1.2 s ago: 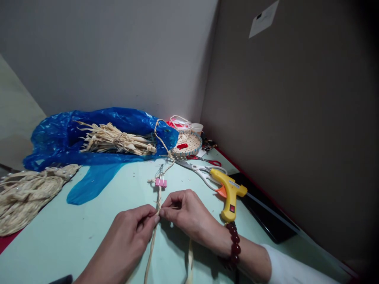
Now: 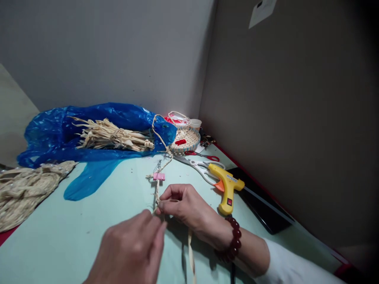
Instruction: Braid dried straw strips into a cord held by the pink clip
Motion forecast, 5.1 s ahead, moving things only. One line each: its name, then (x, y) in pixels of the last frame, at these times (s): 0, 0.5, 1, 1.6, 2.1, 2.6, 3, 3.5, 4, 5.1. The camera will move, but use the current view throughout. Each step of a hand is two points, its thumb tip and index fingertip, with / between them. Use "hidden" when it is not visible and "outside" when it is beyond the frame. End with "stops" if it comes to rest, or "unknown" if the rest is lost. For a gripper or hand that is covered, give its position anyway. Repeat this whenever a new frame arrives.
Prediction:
left hand: (159, 225)/(159, 236) (162, 204)/(156, 216) (161, 207)/(150, 221) (161, 207)/(154, 221) (159, 211)/(153, 220) (158, 209)/(154, 220) (155, 214)/(149, 227) (155, 214)/(151, 222) (152, 242)/(165, 231) (161, 205)/(156, 218)
right hand: (159, 209)/(161, 206) (162, 205)/(157, 216) (172, 222)/(168, 222) (163, 235)/(158, 228) (160, 195)/(163, 211) (161, 207)/(161, 219) (160, 207)/(158, 217) (162, 210)/(160, 215) (156, 207)/(158, 214) (162, 206)/(157, 215)

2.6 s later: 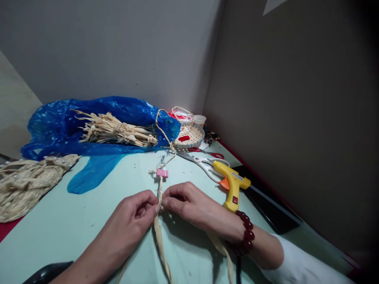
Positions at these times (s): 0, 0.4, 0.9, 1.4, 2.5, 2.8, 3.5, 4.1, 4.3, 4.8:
left hand: (162, 205)/(157, 216) (159, 210)/(152, 223) (159, 210)/(154, 218) (156, 237)/(169, 227) (165, 201)/(160, 214) (169, 206)/(153, 216) (164, 209)/(155, 220) (164, 204)/(159, 219) (162, 209)/(155, 216) (165, 213)/(157, 223)
right hand: (165, 203)/(165, 215) (164, 203)/(162, 213) (166, 206)/(164, 212) (160, 203)/(162, 211) (166, 202)/(161, 211) (169, 205)/(169, 215) (170, 224)/(167, 225) (150, 245)/(150, 242) (160, 214)/(160, 207) (160, 217)/(161, 223)

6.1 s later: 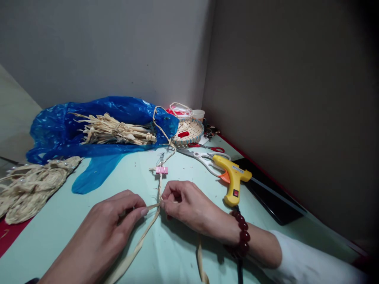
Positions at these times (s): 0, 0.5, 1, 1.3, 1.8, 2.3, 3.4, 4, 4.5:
left hand: (150, 206)/(146, 220) (153, 233)/(163, 231) (161, 204)/(158, 210) (162, 208)/(160, 214) (163, 207)/(150, 220) (163, 204)/(159, 221) (163, 213)/(153, 228) (156, 209)/(152, 228) (158, 241)/(164, 243)
right hand: (166, 205)/(166, 208) (162, 206)/(162, 211) (156, 205)/(162, 205) (159, 205)/(160, 208) (168, 207)/(171, 217) (161, 242)/(157, 243) (161, 205)/(162, 215) (158, 206)/(157, 214) (159, 207)/(154, 220)

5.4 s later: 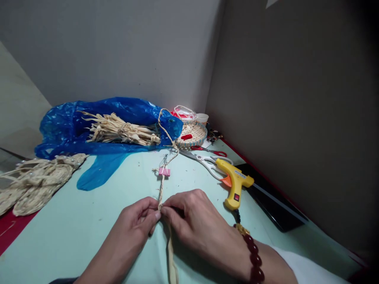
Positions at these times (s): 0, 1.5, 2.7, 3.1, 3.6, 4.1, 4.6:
left hand: (167, 210)/(162, 217) (164, 208)/(160, 217) (160, 235)/(166, 239) (165, 213)/(163, 217) (163, 212)/(155, 223) (161, 213)/(154, 227) (163, 214)/(157, 225)
right hand: (167, 209)/(166, 226) (164, 211)/(160, 214) (159, 212)/(161, 218) (159, 210)/(158, 218) (167, 215)/(169, 227) (160, 244)/(162, 255) (148, 239)/(165, 248)

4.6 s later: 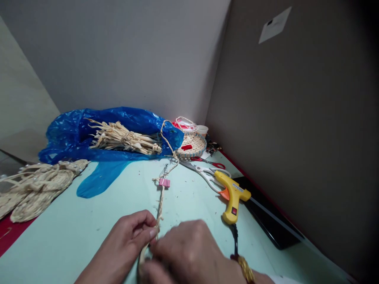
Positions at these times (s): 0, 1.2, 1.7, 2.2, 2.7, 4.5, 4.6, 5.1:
braided straw cord with loose strips: (159, 219) (141, 203) (135, 199) (138, 195) (153, 184) (153, 187) (153, 187) (155, 196)
pink binder clip: (165, 182) (164, 177) (161, 175) (160, 174) (161, 174) (162, 176) (162, 177) (162, 184)
left hand: (162, 225)/(155, 237) (138, 205)/(132, 216) (129, 200)/(128, 210) (132, 195)/(131, 205) (149, 184)/(150, 191) (153, 185)/(158, 180) (153, 187)/(159, 184) (157, 198)/(158, 200)
right hand: (146, 251)/(162, 261) (167, 176)/(170, 179) (163, 168)/(161, 176) (162, 167)/(161, 173) (163, 167)/(161, 171) (163, 168)/(162, 173) (164, 169)/(162, 175) (164, 177)/(163, 175)

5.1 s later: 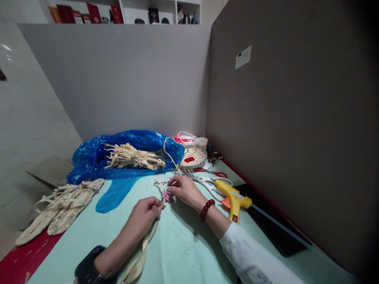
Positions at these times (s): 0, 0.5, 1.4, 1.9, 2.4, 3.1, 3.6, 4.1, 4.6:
braided straw cord with loose strips: (161, 207) (160, 209) (166, 210) (167, 207) (167, 209) (168, 208) (170, 208) (170, 208) (167, 208)
left hand: (163, 209)/(164, 211) (169, 208)/(165, 207) (165, 208)/(164, 213) (166, 215)/(166, 229) (162, 207)/(163, 215) (169, 208)/(167, 217) (172, 208)/(169, 218) (172, 210)/(165, 216) (171, 210)/(167, 216)
right hand: (169, 189)/(168, 187) (165, 205)/(162, 212) (171, 207)/(171, 218) (171, 208)/(168, 218) (169, 209)/(165, 215) (175, 210)/(168, 217) (178, 211)/(172, 222) (176, 215)/(176, 221) (168, 209)/(174, 215)

